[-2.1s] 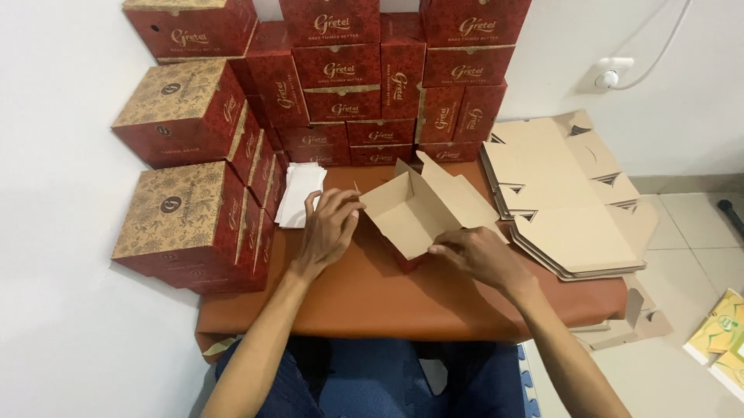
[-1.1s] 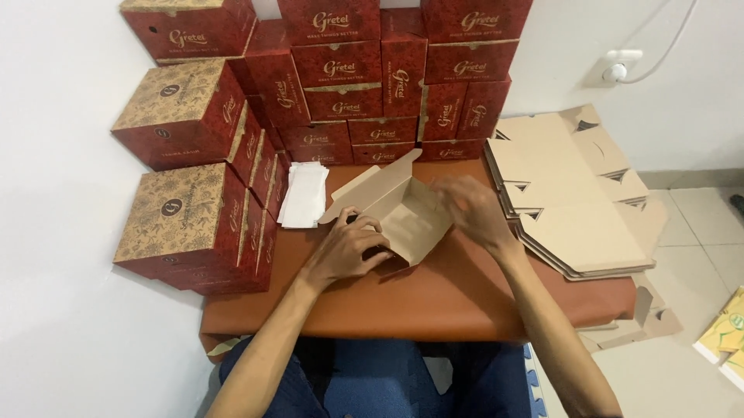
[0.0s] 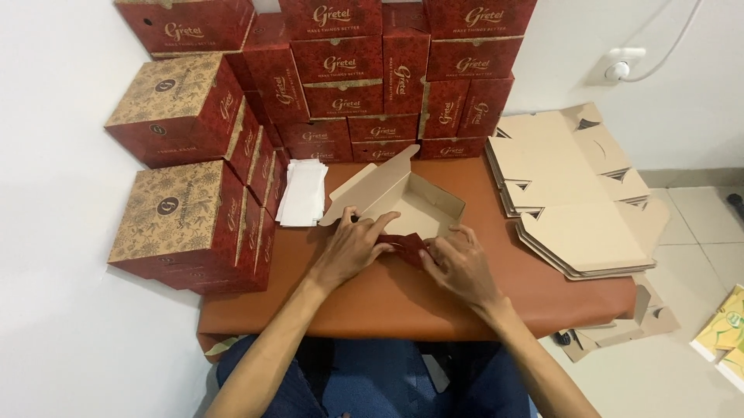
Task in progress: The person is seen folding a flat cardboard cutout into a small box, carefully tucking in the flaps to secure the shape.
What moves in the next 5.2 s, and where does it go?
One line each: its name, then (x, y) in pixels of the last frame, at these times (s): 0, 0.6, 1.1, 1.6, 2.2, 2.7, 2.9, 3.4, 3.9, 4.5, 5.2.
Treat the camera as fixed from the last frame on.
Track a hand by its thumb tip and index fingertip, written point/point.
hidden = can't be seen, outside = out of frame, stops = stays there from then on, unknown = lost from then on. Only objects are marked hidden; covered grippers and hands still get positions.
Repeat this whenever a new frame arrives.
left hand: (388, 248)/(396, 213) (387, 247)/(399, 210) (391, 249)/(399, 206) (387, 247)/(400, 206) (390, 246)/(397, 205) (391, 259)/(396, 212) (374, 253)/(383, 215) (367, 249)/(392, 230) (384, 261)/(398, 250) (398, 243)/(398, 231) (406, 254)/(402, 240)
right hand: (425, 251)/(433, 254) (425, 255)/(431, 254) (418, 247)/(428, 251) (416, 249)/(428, 254) (409, 247)/(411, 239) (407, 252)/(409, 242) (405, 249)/(406, 240) (418, 245)/(419, 239) (427, 250)/(427, 243) (429, 245)/(429, 238) (421, 254)/(421, 239)

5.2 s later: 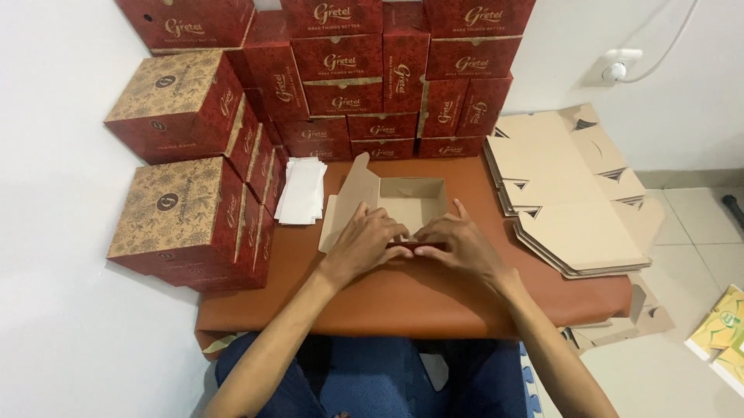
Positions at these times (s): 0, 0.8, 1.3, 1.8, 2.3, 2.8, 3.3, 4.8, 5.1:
small red and tan cardboard box: (403, 215) (412, 227) (410, 226) (406, 224) (405, 211) (402, 212) (405, 220) stops
left hand: (405, 253)/(401, 239) (367, 231)/(378, 233) (340, 193)/(354, 177) (350, 186)/(358, 180) (354, 190)/(352, 177) (359, 201)/(358, 188) (368, 221)/(366, 185) (373, 235)/(387, 220) (375, 236)/(389, 221)
right hand: (419, 253)/(420, 238) (454, 234)/(455, 225) (458, 202)/(471, 192) (466, 169)/(468, 165) (454, 187)/(463, 163) (455, 203)/(460, 178) (448, 221)/(455, 183) (434, 235)/(426, 216) (434, 237)/(425, 219)

